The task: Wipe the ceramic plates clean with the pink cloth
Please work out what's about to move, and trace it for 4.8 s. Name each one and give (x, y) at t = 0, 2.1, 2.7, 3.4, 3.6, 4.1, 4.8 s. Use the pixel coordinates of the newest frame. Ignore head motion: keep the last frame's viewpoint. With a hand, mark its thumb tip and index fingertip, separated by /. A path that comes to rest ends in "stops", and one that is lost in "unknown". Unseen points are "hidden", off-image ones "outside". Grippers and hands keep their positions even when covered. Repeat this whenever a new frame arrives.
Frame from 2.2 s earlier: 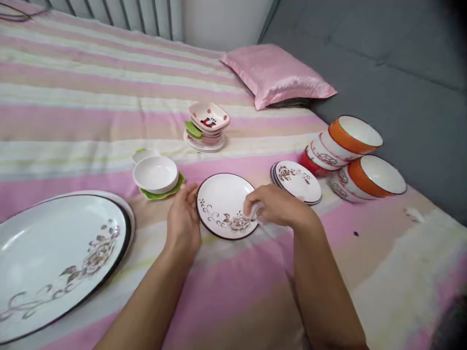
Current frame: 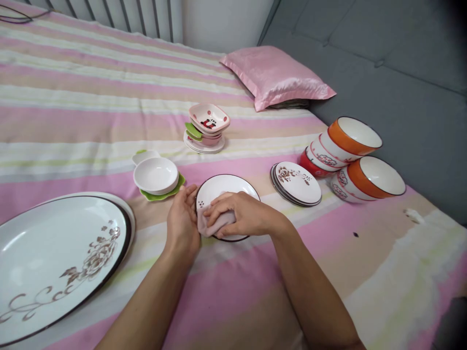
white floral plate with dark rim: (228, 207) (224, 192) (227, 177) (260, 162) (269, 152) (296, 161) (304, 170)
pink cloth: (213, 223) (265, 184) (249, 184) (224, 185) stops
left hand: (185, 186)/(198, 186) (204, 193)/(200, 191) (204, 187)/(200, 184) (221, 189)/(217, 187) (224, 190)/(218, 187) stops
right hand: (220, 235)/(207, 229) (279, 163)/(283, 161) (270, 150)/(247, 160) (282, 161)/(283, 161) (278, 164)/(284, 157) (291, 164)/(298, 161) (301, 170)/(305, 169)

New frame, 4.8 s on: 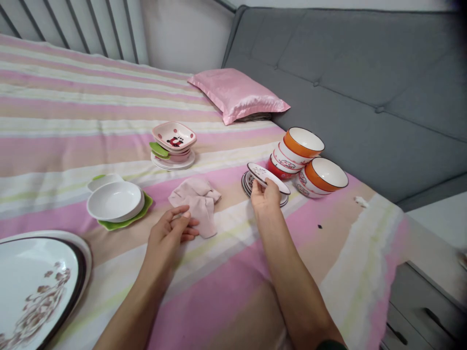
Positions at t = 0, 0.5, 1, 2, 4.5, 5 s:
white floral plate with dark rim: (269, 178) (266, 179) (269, 182) (266, 190) stops
white floral plate with dark rim: (28, 294) (28, 294) (28, 294) (28, 294) (184, 212) (206, 265)
pink cloth: (196, 202) (196, 202) (196, 202) (196, 202) hidden (230, 175)
left hand: (194, 211)/(190, 207) (193, 211)/(190, 207) (192, 211)/(189, 207) (186, 215)/(187, 213) (150, 204)/(160, 197) (188, 217)/(202, 226)
right hand: (266, 178)/(270, 177) (270, 182)/(272, 178) (285, 185)/(285, 181) (46, 282)/(65, 263) unknown

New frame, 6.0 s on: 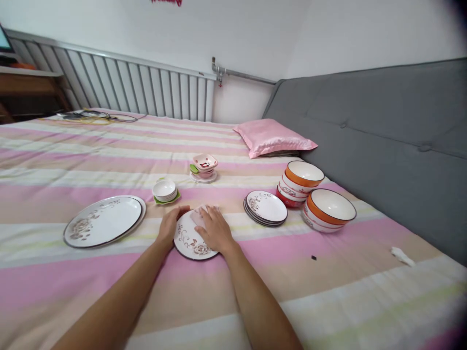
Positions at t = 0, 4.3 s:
white floral plate with dark rim: (196, 235) (200, 246)
pink cloth: (198, 216) (200, 231)
left hand: (183, 204)/(190, 207) (172, 221)/(184, 218)
right hand: (197, 226)/(201, 208) (222, 201)/(231, 185)

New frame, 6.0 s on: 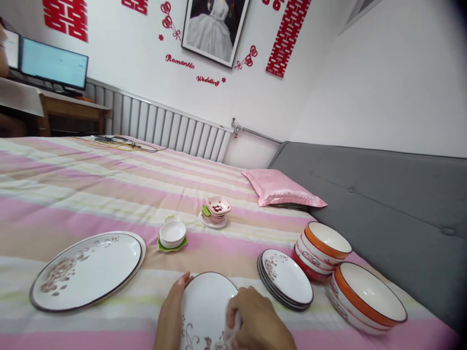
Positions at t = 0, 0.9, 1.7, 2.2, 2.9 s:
white floral plate with dark rim: (210, 316) (218, 313) (211, 326) (209, 332) (211, 335)
pink cloth: (233, 329) (205, 305) (220, 294) (225, 278) (207, 282)
right hand: (237, 348)/(228, 333) (182, 346)/(173, 298) (230, 297)/(214, 289) (202, 297)/(196, 274) (191, 303)/(185, 280)

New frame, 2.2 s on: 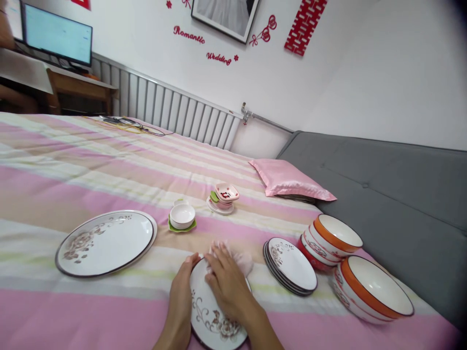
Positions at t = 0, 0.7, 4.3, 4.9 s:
pink cloth: (235, 260) (217, 262) outside outside
right hand: (210, 275)/(205, 254) (200, 279)/(195, 258) outside/(260, 347) outside

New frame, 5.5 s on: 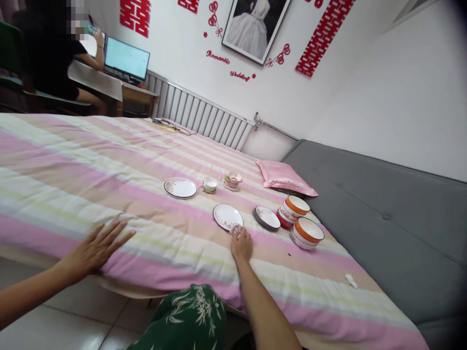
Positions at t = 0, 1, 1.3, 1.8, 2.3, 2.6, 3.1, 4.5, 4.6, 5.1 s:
pink cloth: (236, 230) (236, 229) (235, 230) (236, 228) (241, 217) (234, 215) (234, 208) (224, 215) (228, 216) (221, 204)
left hand: (107, 250)/(130, 234) (117, 241)/(133, 232) (107, 247)/(135, 231) unknown
right hand: (236, 233)/(242, 228) (236, 232)/(242, 227) (236, 232)/(241, 228) (236, 227)/(241, 225) (242, 215)/(246, 216) (234, 208)/(237, 212) (235, 202)/(237, 203) (231, 219)/(223, 216) (234, 219)/(227, 216) (224, 210)/(216, 204)

